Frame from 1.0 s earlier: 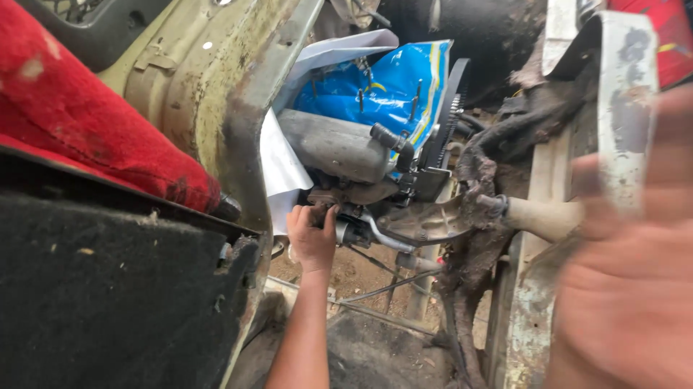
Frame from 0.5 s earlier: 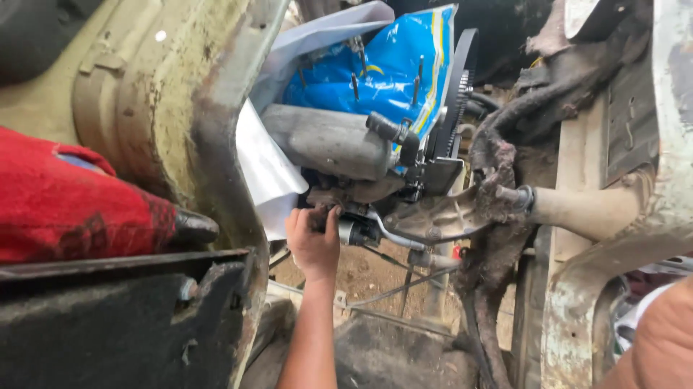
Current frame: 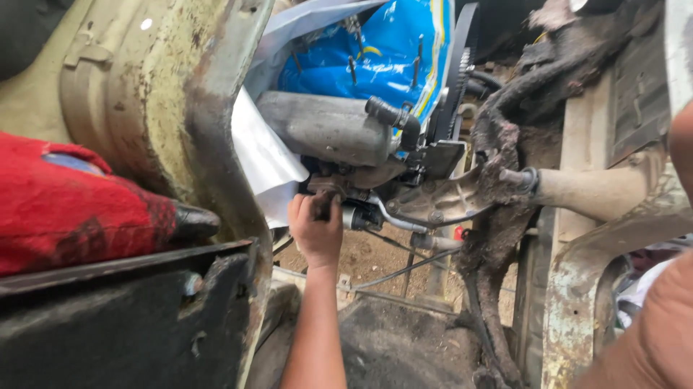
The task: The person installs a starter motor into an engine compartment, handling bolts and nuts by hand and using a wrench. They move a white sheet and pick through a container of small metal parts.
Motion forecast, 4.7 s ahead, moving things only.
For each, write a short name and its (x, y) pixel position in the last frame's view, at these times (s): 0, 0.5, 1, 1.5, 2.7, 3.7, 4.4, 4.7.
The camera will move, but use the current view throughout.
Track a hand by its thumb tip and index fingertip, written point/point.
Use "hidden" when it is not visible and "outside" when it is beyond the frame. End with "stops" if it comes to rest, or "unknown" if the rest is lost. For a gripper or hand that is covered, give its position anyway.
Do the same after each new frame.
left hand: (335, 199)/(326, 203) (336, 192)/(326, 195) (333, 200)/(318, 197) (333, 199)/(327, 202) (217, 174)/(229, 180) (272, 180)/(274, 187) (221, 164)/(220, 170) (244, 163)/(242, 167)
right hand: outside (362, 335)/(349, 315) (361, 319)/(353, 300) (359, 327)/(357, 304) (356, 314)/(350, 293) (350, 306)/(341, 287) (359, 309)/(354, 288) (357, 301)/(349, 283)

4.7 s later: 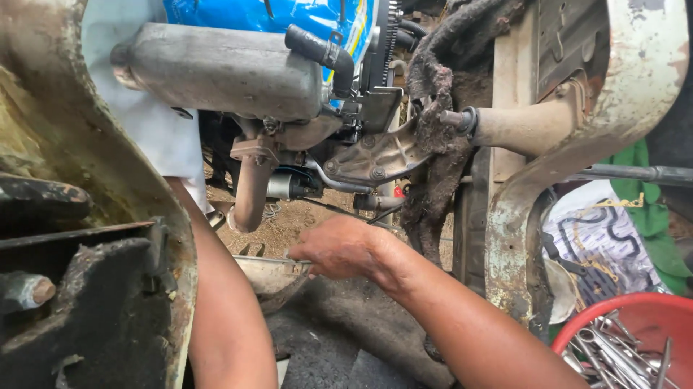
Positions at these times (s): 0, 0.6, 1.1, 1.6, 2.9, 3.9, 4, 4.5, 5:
white sheet: (157, 130) (179, 133) (178, 140) (182, 154) outside outside outside outside outside
left hand: (154, 141)/(152, 147) (194, 165)/(179, 160) (149, 209)/(141, 211) (207, 206)/(190, 213) (303, 331)/(285, 347) (343, 311)/(336, 290) (350, 320)/(348, 300) (262, 291)/(281, 262) (302, 260)/(315, 253)
right hand: (313, 275)/(301, 257) (309, 276)/(293, 257) (310, 278)/(297, 258) (306, 277)/(293, 256) (284, 300)/(270, 305) outside outside outside outside

